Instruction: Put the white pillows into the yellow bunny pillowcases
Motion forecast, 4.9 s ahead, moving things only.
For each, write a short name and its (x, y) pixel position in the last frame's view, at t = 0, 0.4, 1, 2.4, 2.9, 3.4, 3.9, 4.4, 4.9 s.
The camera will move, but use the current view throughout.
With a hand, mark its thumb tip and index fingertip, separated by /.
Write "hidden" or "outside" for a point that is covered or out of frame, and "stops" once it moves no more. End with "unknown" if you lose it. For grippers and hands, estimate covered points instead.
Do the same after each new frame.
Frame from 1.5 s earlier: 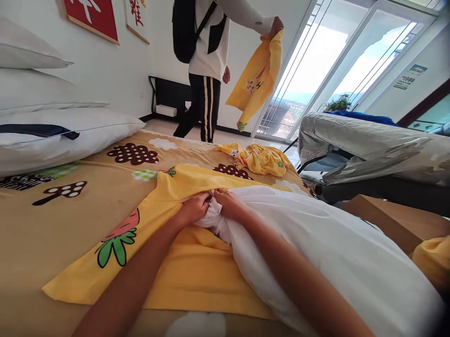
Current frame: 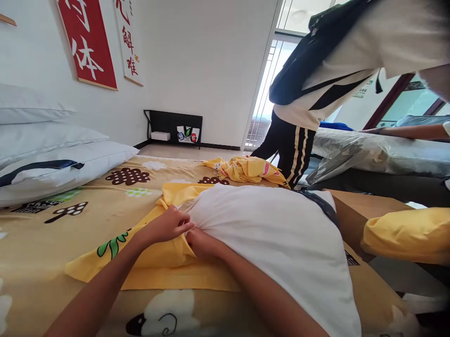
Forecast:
white pillow with navy patch: hidden (281, 239) (274, 243) (268, 231) (262, 225) (249, 201) (241, 192) (255, 203) (263, 206)
yellow bunny pillowcase with carrots: (162, 245) (160, 242) (159, 240) (158, 232) (155, 238) (180, 243) (181, 214) (180, 234) (173, 240)
left hand: (194, 225)/(181, 234) (204, 227)/(190, 241) (193, 244)/(193, 246) (210, 194)/(211, 197) (206, 205)/(203, 210) (204, 190)/(201, 194) (208, 198)/(207, 200) (188, 236)/(191, 238) (187, 242)/(193, 236)

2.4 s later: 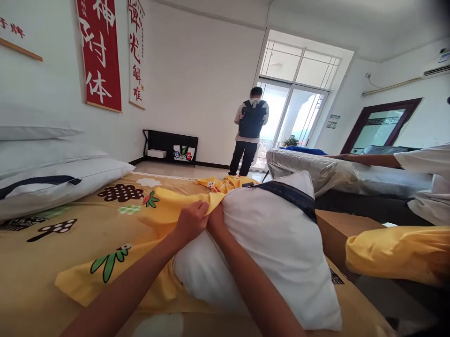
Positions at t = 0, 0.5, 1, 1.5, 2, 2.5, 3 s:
white pillow with navy patch: (257, 248) (250, 242) (239, 219) (231, 210) (245, 221) (252, 224) (246, 224)
yellow bunny pillowcase with carrots: (151, 248) (146, 257) (171, 263) (174, 230) (171, 253) (165, 259) (178, 252)
left hand: (203, 210)/(204, 213) (199, 223)/(196, 227) (197, 208)/(194, 212) (200, 215)/(200, 217) (180, 254)/(182, 257) (178, 262)/(184, 255) (194, 257)/(197, 261)
right hand: (201, 204)/(197, 203) (230, 276)/(213, 258) (194, 226)/(189, 229) (203, 227)/(196, 227) (200, 222)/(193, 220) (204, 241)/(193, 230) (204, 221)/(192, 218)

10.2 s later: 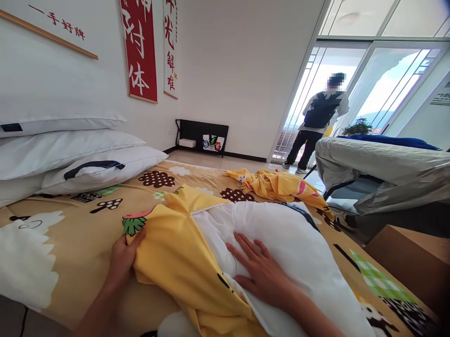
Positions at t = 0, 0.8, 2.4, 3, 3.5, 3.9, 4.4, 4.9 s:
white pillow with navy patch: (281, 257) (276, 254) (269, 253) (249, 264) (248, 272) (256, 288) (277, 325) (244, 292)
yellow bunny pillowcase with carrots: (183, 253) (177, 262) (171, 260) (164, 259) (162, 257) (175, 235) (171, 237) (182, 228)
left hand: (147, 230)/(141, 236) (139, 287)/(137, 289) (199, 221)/(200, 211) (191, 219)/(190, 212) (221, 208)/(223, 207) (259, 247)/(261, 244) (251, 294)/(242, 296) (163, 190)/(154, 178)
right hand: (237, 275)/(227, 245) (224, 272)/(208, 245) (200, 267)/(197, 268) (228, 231)/(235, 225) (215, 258)/(208, 257) unknown

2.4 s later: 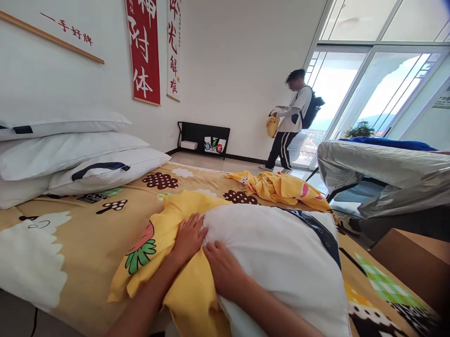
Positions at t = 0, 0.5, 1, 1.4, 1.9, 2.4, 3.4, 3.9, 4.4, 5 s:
white pillow with navy patch: (274, 257) (254, 268) (254, 276) (264, 292) (288, 329) (250, 297) (306, 259) (371, 290) (372, 295) (378, 316)
yellow bunny pillowcase with carrots: (176, 262) (169, 262) (167, 259) (182, 237) (181, 239) (187, 230) (239, 223) (258, 234) (260, 247) (256, 258)
left hand: (204, 224)/(204, 214) (196, 222)/(195, 215) (226, 211)/(227, 211) (266, 251)/(268, 248) (261, 297)/(251, 299) (172, 192)/(163, 180) (200, 207)/(201, 203) (217, 222)/(224, 218) (224, 280)/(233, 272) (213, 266)/(214, 271)
right hand: (205, 270)/(202, 271) (233, 235)/(239, 229) (220, 262)/(213, 260) unknown

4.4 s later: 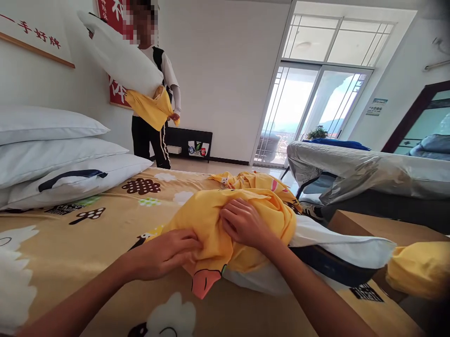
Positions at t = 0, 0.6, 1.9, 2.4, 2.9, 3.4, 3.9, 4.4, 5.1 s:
white pillow with navy patch: (295, 248) (297, 260) (304, 272) (304, 277) (303, 281) (306, 292) (314, 305) (317, 305) (304, 286)
yellow bunny pillowcase with carrots: (225, 229) (222, 238) (222, 246) (218, 249) (215, 253) (218, 259) (222, 260) (224, 264) (222, 256)
left hand: (195, 258)/(204, 253) (187, 249)/(189, 255) (183, 252)/(176, 258) (188, 265)/(186, 275) (182, 268)/(175, 274) (165, 256)/(163, 256) (168, 260)/(166, 262) (164, 276)/(155, 279) (178, 277)/(171, 283)
right hand: (223, 218)/(224, 223) (226, 224)/(225, 225) (210, 239)/(212, 235) (208, 241)/(207, 237) (205, 247)/(203, 239) (200, 246)/(197, 241) (201, 248)/(199, 241) (200, 252)/(196, 241) (199, 249)/(192, 242)

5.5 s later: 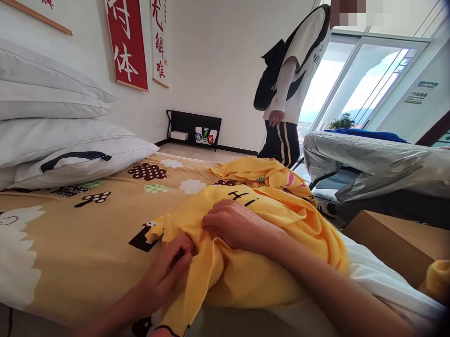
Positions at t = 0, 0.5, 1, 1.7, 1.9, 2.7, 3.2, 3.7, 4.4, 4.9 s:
white pillow with navy patch: (341, 276) (332, 261) (332, 261) (283, 235) (292, 206) (219, 188) (213, 185) (210, 182) (219, 205) (238, 232)
yellow bunny pillowcase with carrots: (246, 248) (234, 231) (237, 225) (219, 198) (206, 175) (157, 202) (155, 201) (155, 203) (140, 227) (151, 234)
left hand: (191, 251)/(190, 261) (176, 273)/(177, 256) (181, 216)/(175, 212) (207, 172)/(200, 172) (188, 135)/(177, 136) (190, 205)/(192, 197) (212, 223)/(206, 220) (236, 227)/(233, 225) (231, 227)/(215, 232) (207, 209)/(202, 202)
right hand: (210, 229)/(212, 236) (218, 168)/(213, 175) (225, 186)/(229, 191) (287, 194)/(279, 185) (286, 161)/(281, 155) (242, 217)/(230, 198) (245, 193)/(239, 180) (219, 195)/(212, 195) (243, 261)/(240, 263) (238, 271)/(225, 265)

